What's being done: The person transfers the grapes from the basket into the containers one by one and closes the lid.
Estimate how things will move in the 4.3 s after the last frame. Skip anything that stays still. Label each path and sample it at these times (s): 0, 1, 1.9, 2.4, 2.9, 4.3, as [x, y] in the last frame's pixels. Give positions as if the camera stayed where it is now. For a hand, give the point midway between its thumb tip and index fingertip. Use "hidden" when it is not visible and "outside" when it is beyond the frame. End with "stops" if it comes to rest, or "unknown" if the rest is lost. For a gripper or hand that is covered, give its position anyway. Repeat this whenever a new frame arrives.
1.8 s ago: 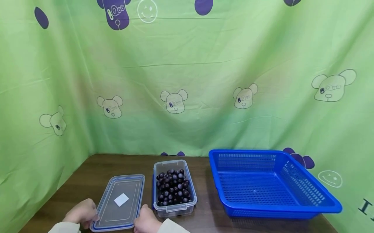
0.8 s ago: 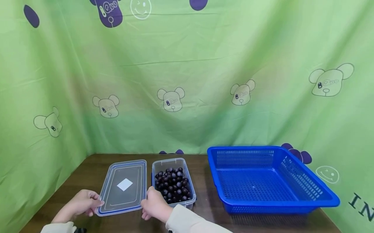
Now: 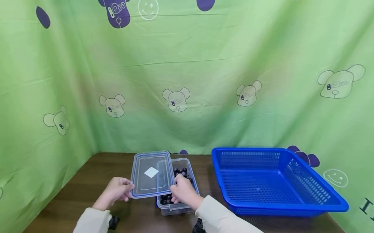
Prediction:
clear plastic lid with blue seal and diamond label: [152, 173] [163, 163] [165, 154] [164, 153] [163, 152] [170, 171]
left hand: [143, 188] [150, 172] [153, 161] [154, 155] [154, 152] [165, 169]
right hand: [182, 187] [193, 160] [195, 151] [195, 148] [194, 148] [194, 166]

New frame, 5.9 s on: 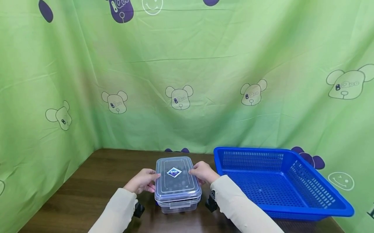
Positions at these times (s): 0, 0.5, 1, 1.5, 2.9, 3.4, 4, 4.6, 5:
clear plastic lid with blue seal and diamond label: [175, 175] [176, 176] [177, 178] [177, 176] [171, 178] [168, 178] stops
clear plastic container of grapes with blue latches: [177, 188] [177, 188] [177, 188] [177, 187] [172, 187] [168, 187] stops
left hand: [170, 176] [169, 176] [170, 178] [170, 176] [164, 176] [160, 176] stops

